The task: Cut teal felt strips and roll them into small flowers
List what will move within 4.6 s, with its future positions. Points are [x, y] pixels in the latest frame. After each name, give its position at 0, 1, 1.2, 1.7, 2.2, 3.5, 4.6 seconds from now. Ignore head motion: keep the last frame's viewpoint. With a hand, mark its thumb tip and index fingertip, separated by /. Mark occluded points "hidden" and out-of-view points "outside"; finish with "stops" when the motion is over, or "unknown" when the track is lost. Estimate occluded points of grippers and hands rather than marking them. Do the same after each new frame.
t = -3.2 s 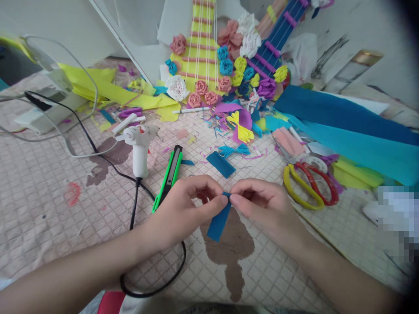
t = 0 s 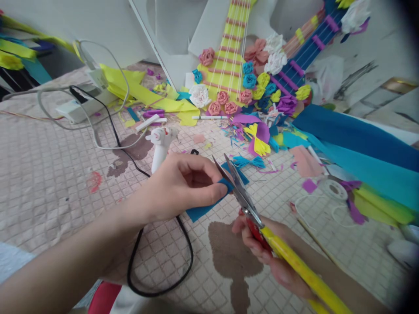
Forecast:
teal felt strip: [207, 201] [204, 200] [203, 200] [204, 200] [204, 201] [210, 196] [231, 225]
scissors with red and yellow handles: hidden [261, 231] [260, 231] [261, 231] [263, 232] [316, 182] [310, 198]
left hand: [225, 192]/[221, 195] [224, 190]/[219, 193] [224, 189]/[219, 193] [225, 189]/[219, 192] [225, 190]/[218, 193] [225, 177]/[218, 185] [247, 213]/[242, 218]

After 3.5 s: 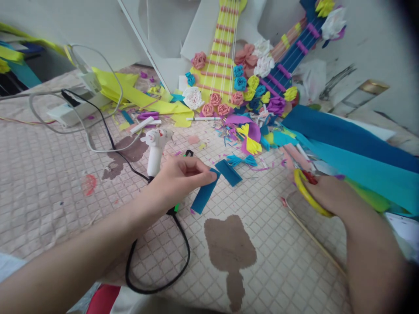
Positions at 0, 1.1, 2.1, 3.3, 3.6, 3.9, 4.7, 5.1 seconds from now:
teal felt strip: [204, 193] [225, 219] [237, 215] [223, 213] stops
scissors with red and yellow handles: [304, 177] [299, 192] stops
left hand: [218, 175]/[212, 182] [240, 207]/[235, 213] [237, 206]/[238, 198] [220, 205]/[224, 199] [220, 205]/[225, 200] [220, 205]/[223, 202] stops
right hand: [294, 181]/[307, 192] [240, 208]/[238, 208] [240, 204]/[238, 209] [232, 200]/[233, 205] [233, 201]/[228, 207] [230, 202]/[226, 205] stops

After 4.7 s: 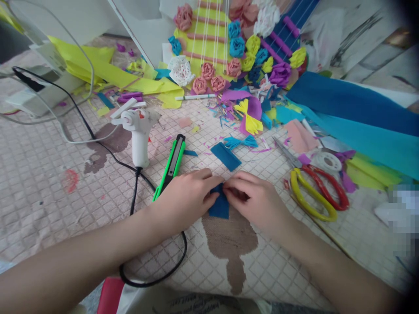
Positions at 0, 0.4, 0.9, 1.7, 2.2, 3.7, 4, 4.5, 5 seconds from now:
left hand: [215, 194]/[220, 189] [216, 194]/[219, 191] [213, 198]/[218, 193] [217, 198]/[220, 192] [216, 186]/[221, 182] [214, 186]/[226, 178] [215, 185]/[225, 180] [215, 187]/[222, 184] [215, 188]/[215, 187]
right hand: [227, 189]/[222, 191] [227, 190]/[223, 192] [228, 192]/[222, 194] [229, 191]/[224, 196] [226, 184]/[224, 191] [226, 185]/[217, 183] stops

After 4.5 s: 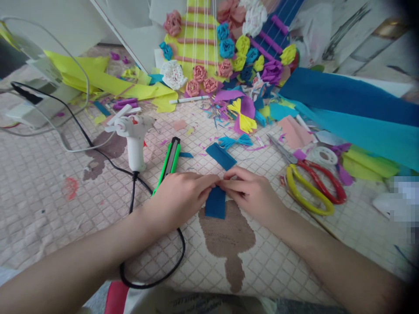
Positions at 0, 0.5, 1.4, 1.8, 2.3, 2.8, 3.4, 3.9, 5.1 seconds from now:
teal felt strip: [216, 202] [216, 202] [216, 203] [216, 203] [216, 203] [216, 204] [216, 203] [217, 204] [221, 188]
left hand: [210, 187]/[218, 184] [211, 188]/[212, 187] [206, 191]/[210, 189] [205, 192]/[211, 188] [207, 195]/[211, 189] [201, 209]/[213, 193] [208, 191]/[211, 187] [214, 183]/[219, 172] [217, 183]/[209, 203]
right hand: [223, 187]/[215, 188] [225, 188]/[215, 186] [223, 186]/[213, 188] [224, 187]/[214, 185] [224, 189]/[215, 190] [225, 191]/[215, 189] [222, 186]/[214, 183] [224, 186]/[219, 188] [230, 184]/[229, 187]

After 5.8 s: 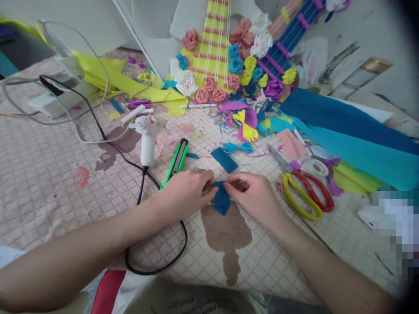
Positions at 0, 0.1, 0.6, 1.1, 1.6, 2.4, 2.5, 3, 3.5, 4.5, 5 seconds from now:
teal felt strip: [221, 197] [221, 198] [220, 200] [220, 201] [220, 202] [221, 203] [221, 203] [222, 203] [219, 200] [220, 202] [218, 207]
left hand: [216, 189]/[210, 189] [218, 188]/[216, 182] [215, 191]/[218, 186] [215, 191]/[217, 189] [216, 193]/[217, 190] [214, 196]/[211, 196] [213, 196]/[211, 195] [221, 194]/[213, 194] [215, 191]/[211, 187] [215, 187]/[217, 182] [211, 182]/[214, 181]
right hand: [226, 184]/[225, 188] [226, 185]/[225, 188] [227, 188]/[224, 193] [226, 190]/[223, 195] [226, 190]/[224, 195] [226, 193]/[220, 194] [226, 195]/[222, 197] [231, 196]/[228, 202] [223, 184]/[220, 187] [224, 185]/[224, 192] [226, 192]/[225, 196]

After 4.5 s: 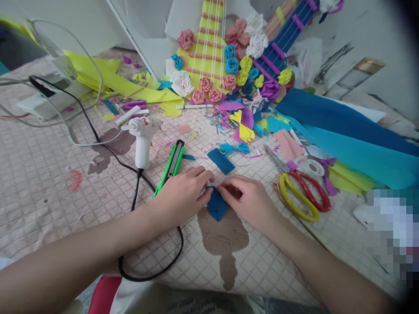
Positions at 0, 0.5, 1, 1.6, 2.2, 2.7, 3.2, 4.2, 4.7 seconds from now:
teal felt strip: [217, 204] [215, 209] [218, 216] [218, 217] [219, 217] [219, 219] [219, 221] [219, 202] [214, 202]
left hand: [211, 189]/[214, 184] [207, 184]/[211, 183] [209, 197]/[220, 190] [208, 204]/[217, 193] [208, 199]/[216, 197] [209, 200]/[214, 200] [211, 205]/[216, 200] [215, 196]/[213, 201] [214, 190]/[211, 193]
right hand: [221, 187]/[221, 194] [222, 194]/[221, 198] [221, 194]/[219, 198] [221, 205]/[221, 203] [222, 202]/[221, 203] [223, 205]/[223, 205] [225, 208]/[223, 210] [224, 188]/[225, 193] [223, 189]/[223, 191]

